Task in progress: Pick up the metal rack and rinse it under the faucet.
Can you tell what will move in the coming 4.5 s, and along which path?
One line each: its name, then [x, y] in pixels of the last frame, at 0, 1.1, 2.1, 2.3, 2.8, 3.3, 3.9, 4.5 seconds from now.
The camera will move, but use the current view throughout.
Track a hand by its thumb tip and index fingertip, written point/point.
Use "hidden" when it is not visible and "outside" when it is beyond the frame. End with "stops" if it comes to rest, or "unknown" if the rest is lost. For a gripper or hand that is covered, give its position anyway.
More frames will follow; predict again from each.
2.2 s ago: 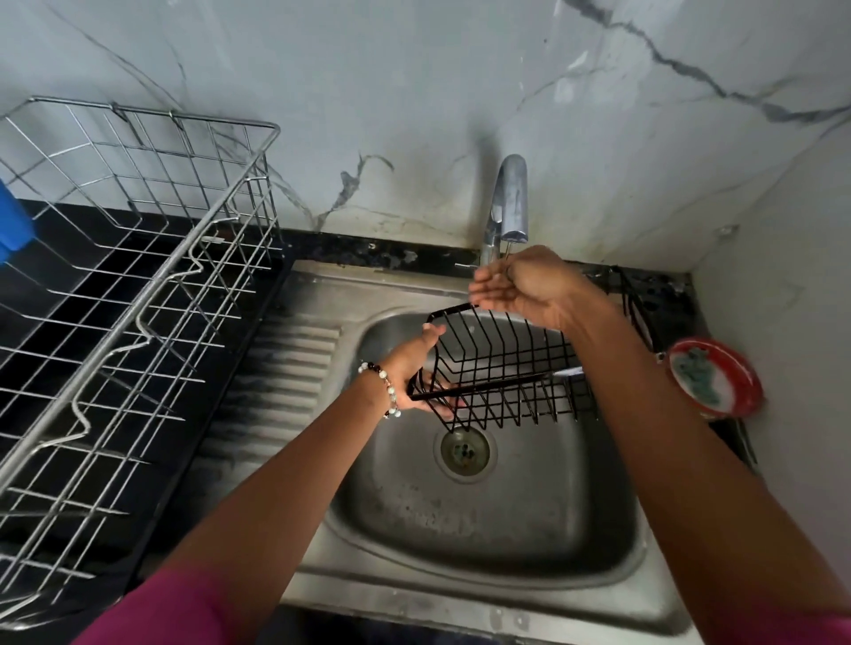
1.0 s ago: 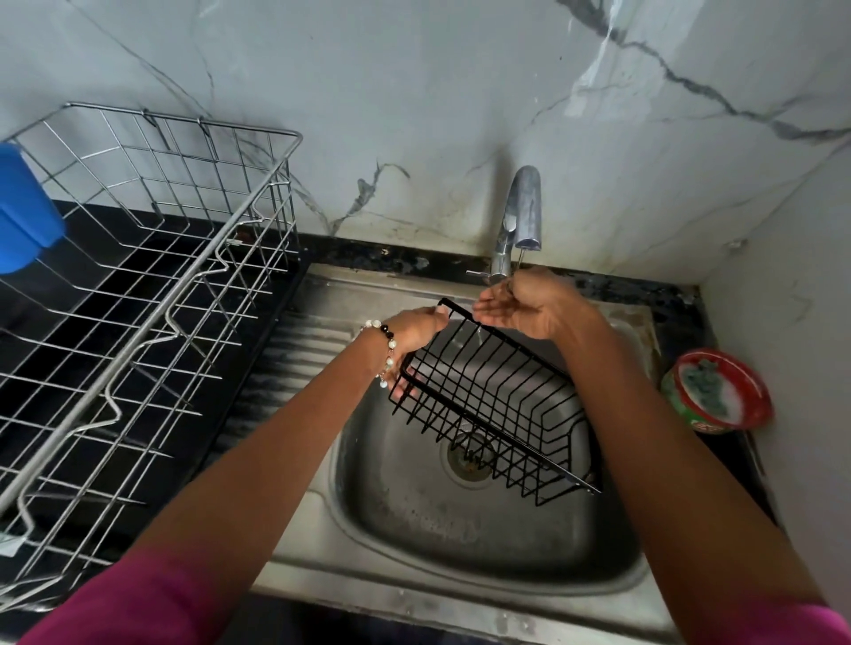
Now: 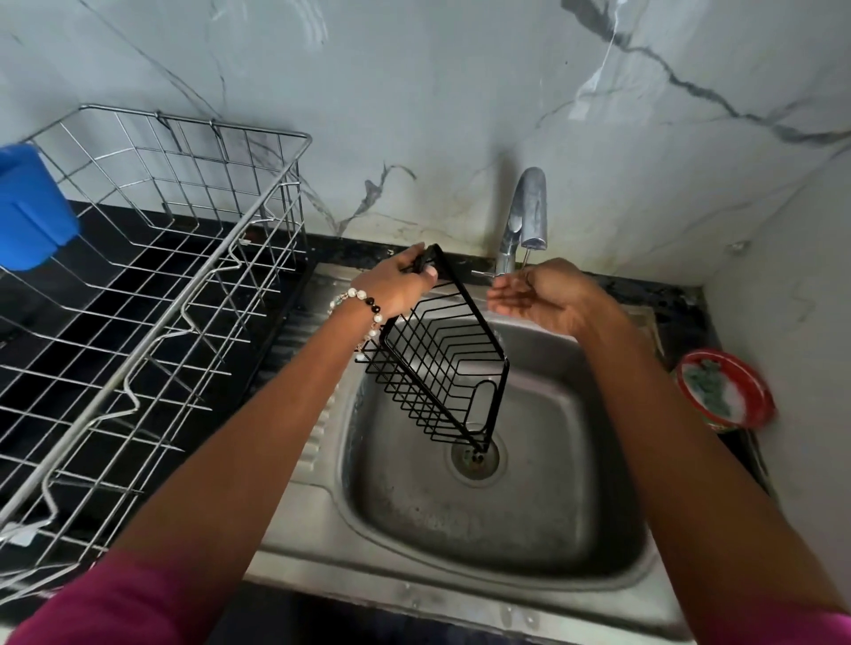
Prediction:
black wire basket rack: [436, 356] [514, 345] [611, 334] [597, 326] [547, 287] [507, 295] [487, 288] [515, 283]
left hand: [434, 267]/[423, 240] [430, 339]/[447, 333] [483, 303]/[504, 319] [467, 295]/[496, 312] [458, 272]/[458, 271] [433, 274]/[428, 263] [432, 282]/[420, 253] [442, 309]/[430, 256]
right hand: [515, 291]/[495, 291] [507, 296]/[485, 294] [527, 302]/[504, 296] [523, 299]/[502, 291] [509, 301]/[490, 297] [517, 300]/[496, 294] [487, 323]/[459, 321] [490, 300]/[469, 303]

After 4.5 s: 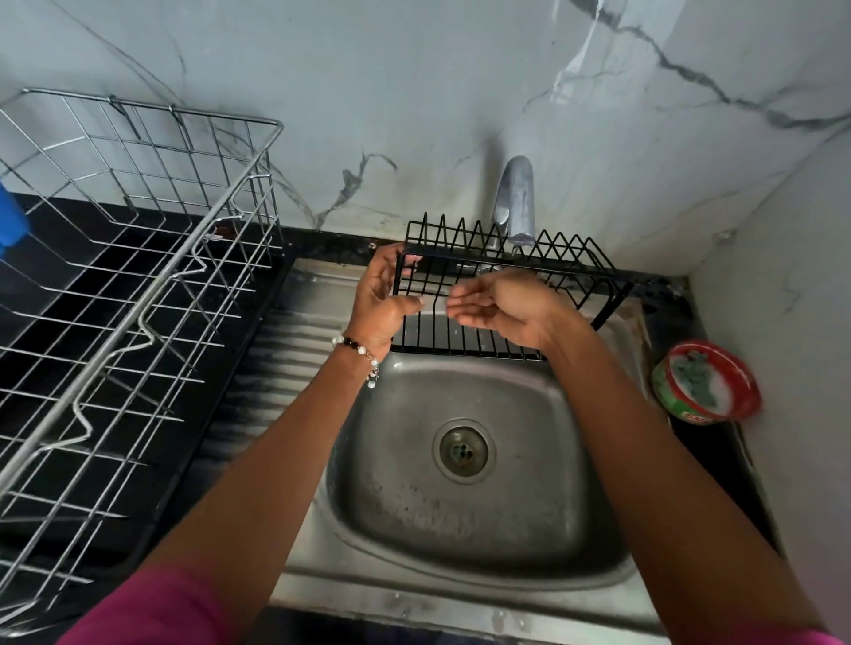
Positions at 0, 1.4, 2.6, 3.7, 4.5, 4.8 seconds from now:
black wire basket rack: [503, 279] [440, 288] [435, 346] [422, 359] [506, 319] [510, 338]
left hand: [427, 308]/[413, 252] [371, 308]/[365, 251] [352, 319]/[349, 337] [347, 332]/[344, 347] [392, 333]/[374, 247] [392, 339]/[393, 277]
right hand: [478, 297]/[455, 300] [514, 321]/[489, 321] [501, 274]/[487, 278] [500, 270]/[494, 257] [621, 344]/[626, 333] [616, 365]/[635, 354]

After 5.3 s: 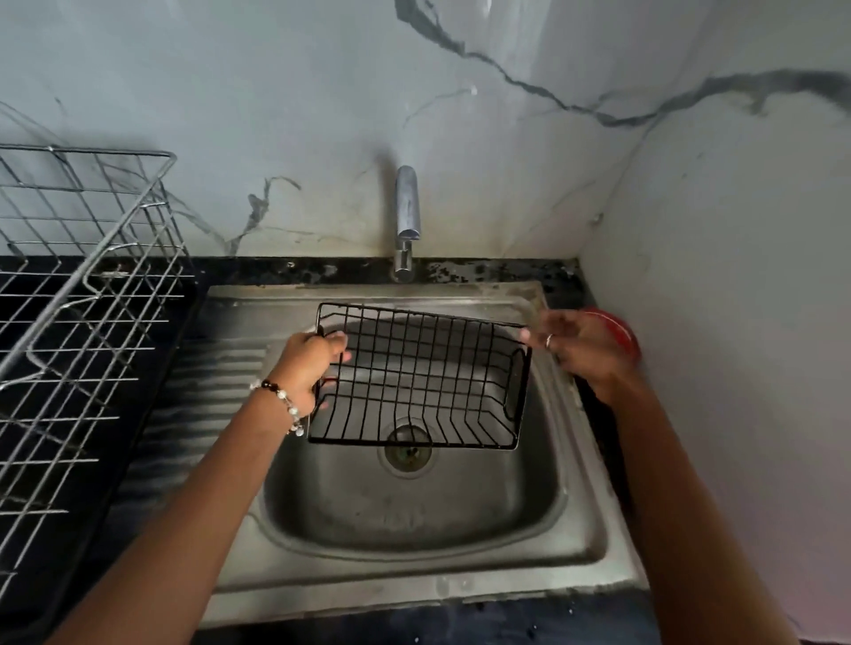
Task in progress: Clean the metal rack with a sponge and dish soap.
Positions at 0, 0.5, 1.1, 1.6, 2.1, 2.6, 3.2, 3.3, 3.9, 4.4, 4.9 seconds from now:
black wire basket rack: [419, 376] [447, 374] [452, 371] [451, 371] [454, 370] [455, 373] [458, 374] [457, 375] [448, 381] [433, 377] [416, 368]
green sponge: [585, 340] [584, 339] [586, 338] [587, 341] [616, 316] [611, 301] [585, 285] [514, 307] [369, 381] [461, 343] [372, 404]
left hand: [345, 339]/[351, 340] [369, 346]/[377, 360] [380, 360]/[382, 374] [378, 359]/[380, 374] [382, 356]/[384, 374] [381, 357]/[383, 376] [376, 354]/[383, 379] [375, 353]/[383, 381] [356, 356]/[361, 382] [335, 349]/[344, 378] [319, 349]/[330, 381]
right hand: [522, 332]/[532, 322] [575, 350]/[576, 335] [577, 342]/[577, 333] [589, 352]/[583, 349] [611, 293]/[612, 302] [605, 311]/[599, 306] [576, 294]/[571, 275] [505, 315]/[497, 298] [352, 393]/[357, 390] [464, 368]/[457, 359] [392, 401]/[384, 403]

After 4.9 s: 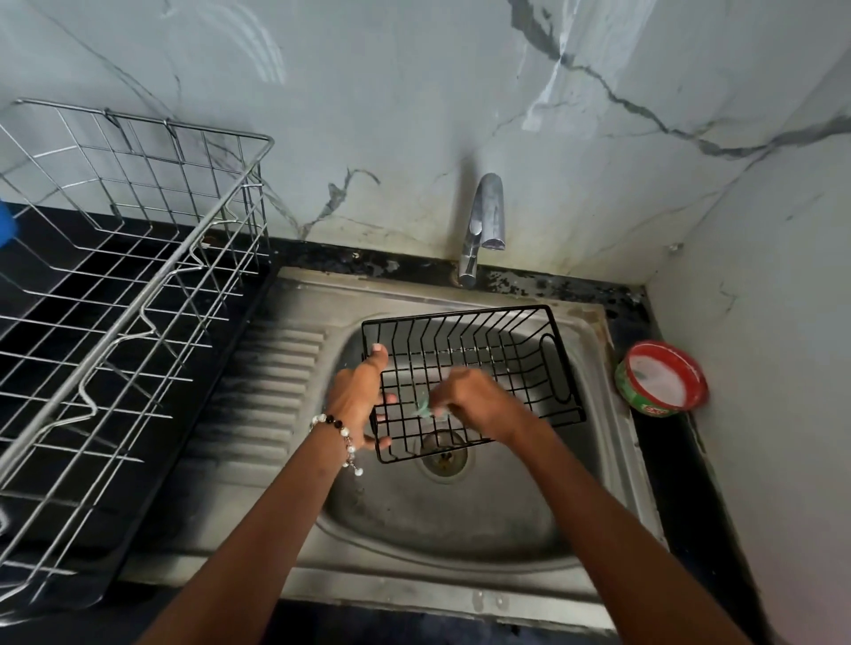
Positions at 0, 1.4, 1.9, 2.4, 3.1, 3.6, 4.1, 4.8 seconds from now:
black wire basket rack: [472, 376] [473, 368] [474, 355] [472, 356] [460, 358] [471, 357] [455, 358] [456, 357]
green sponge: [427, 406] hidden [434, 422] [454, 412] [480, 400] [474, 398] stops
left hand: [382, 344]/[384, 376] [378, 325]/[390, 361] [379, 321]/[394, 354] [377, 314]/[396, 338] [368, 315]/[374, 332] [382, 320]/[384, 330] [365, 317]/[369, 333] [366, 321]/[374, 354]
right hand: [444, 405]/[436, 406] [477, 394]/[469, 381] [434, 415]/[420, 411] [501, 383]/[491, 372] [495, 397]/[469, 393] [445, 407]/[435, 394] [489, 399]/[465, 389] [390, 428]/[377, 427]

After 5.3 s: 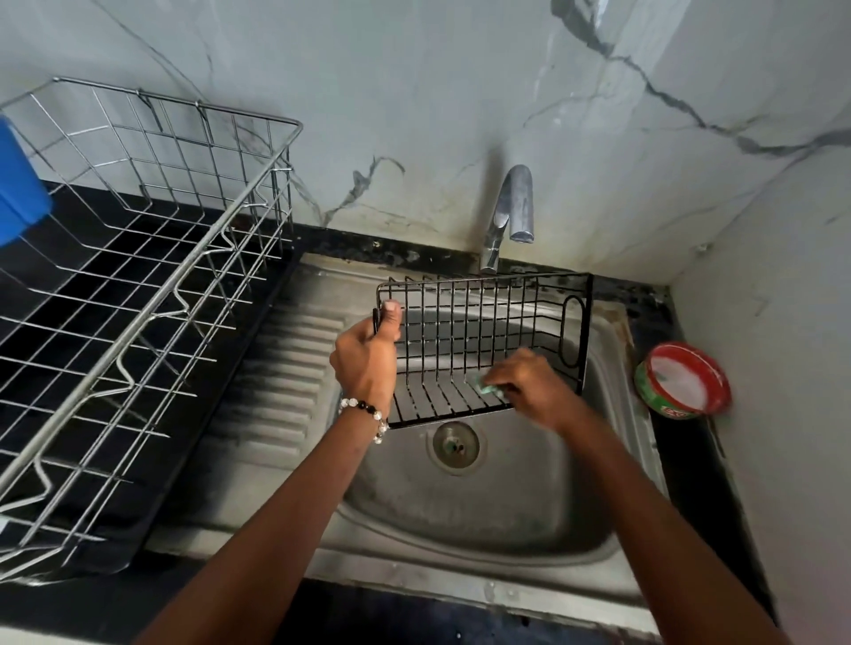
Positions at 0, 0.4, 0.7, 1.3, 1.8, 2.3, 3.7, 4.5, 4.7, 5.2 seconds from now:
black wire basket rack: [481, 346] [476, 338] [466, 331] [445, 341] [430, 344] [439, 328] [434, 318] [432, 329] [429, 335] [418, 330]
green sponge: [489, 388] [484, 383] [485, 390] [434, 387] [428, 409] [422, 430] [441, 392] [413, 430] [405, 439] [440, 437]
left hand: [395, 294]/[406, 319] [394, 273]/[397, 314] [390, 255]/[385, 304] [457, 338]/[356, 316] [396, 348]/[336, 298] [401, 335]/[346, 267] [394, 323]/[346, 250] [394, 326]/[344, 253] [392, 331]/[340, 260] [387, 292]/[340, 255]
right hand: [500, 386]/[481, 381] [496, 382]/[471, 365] [480, 413]/[470, 381] [440, 396]/[437, 389] [484, 394]/[469, 378] [432, 429]/[420, 425] [462, 387]/[450, 378] [425, 412]/[411, 398] [418, 436]/[401, 436] [450, 440]/[434, 424]

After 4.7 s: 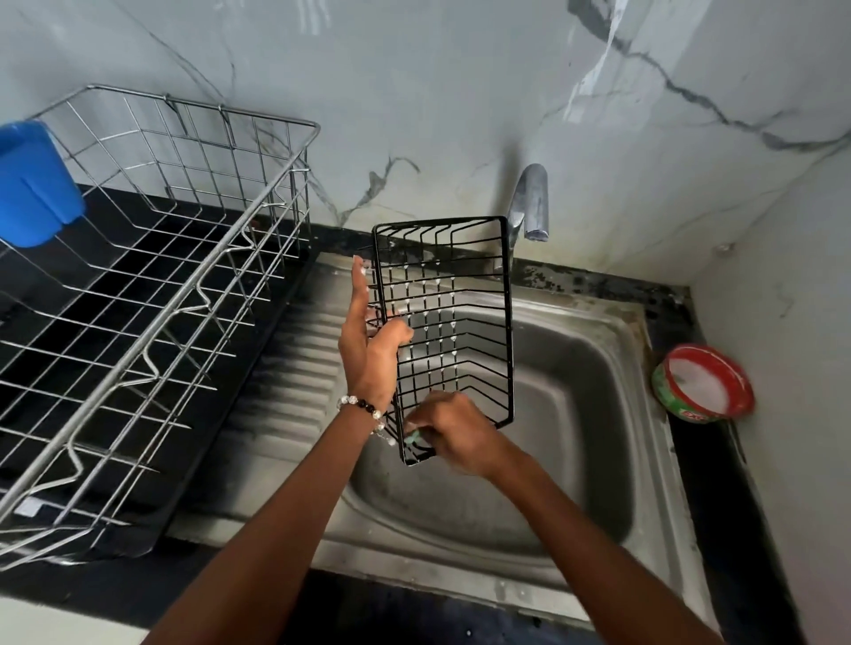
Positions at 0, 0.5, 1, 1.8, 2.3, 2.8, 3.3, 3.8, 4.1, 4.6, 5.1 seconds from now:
black wire basket rack: [441, 332] [431, 328] [442, 348] [453, 356] [475, 362] [482, 355] stops
green sponge: [418, 436] [451, 434] [444, 392] [381, 399] [427, 397] [469, 395] [506, 394] [445, 404] [402, 411] [532, 396] [538, 396]
left hand: [405, 328]/[354, 258] [400, 289]/[356, 253] [431, 273]/[414, 290] [417, 334]/[372, 302] [405, 336]/[392, 291] [402, 338]/[390, 287] [396, 337]/[384, 284] [405, 340]/[393, 288] [395, 335]/[380, 285] [405, 333]/[386, 277] [408, 336]/[386, 283]
right hand: [430, 433]/[414, 433] [462, 437]/[446, 421] [449, 380]/[459, 395] [402, 381]/[392, 377] [445, 400]/[429, 387] [408, 404]/[391, 396] [509, 386]/[503, 386] [415, 400]/[400, 386] [446, 424]/[406, 422] [556, 398]/[538, 379] [429, 444]/[400, 429]

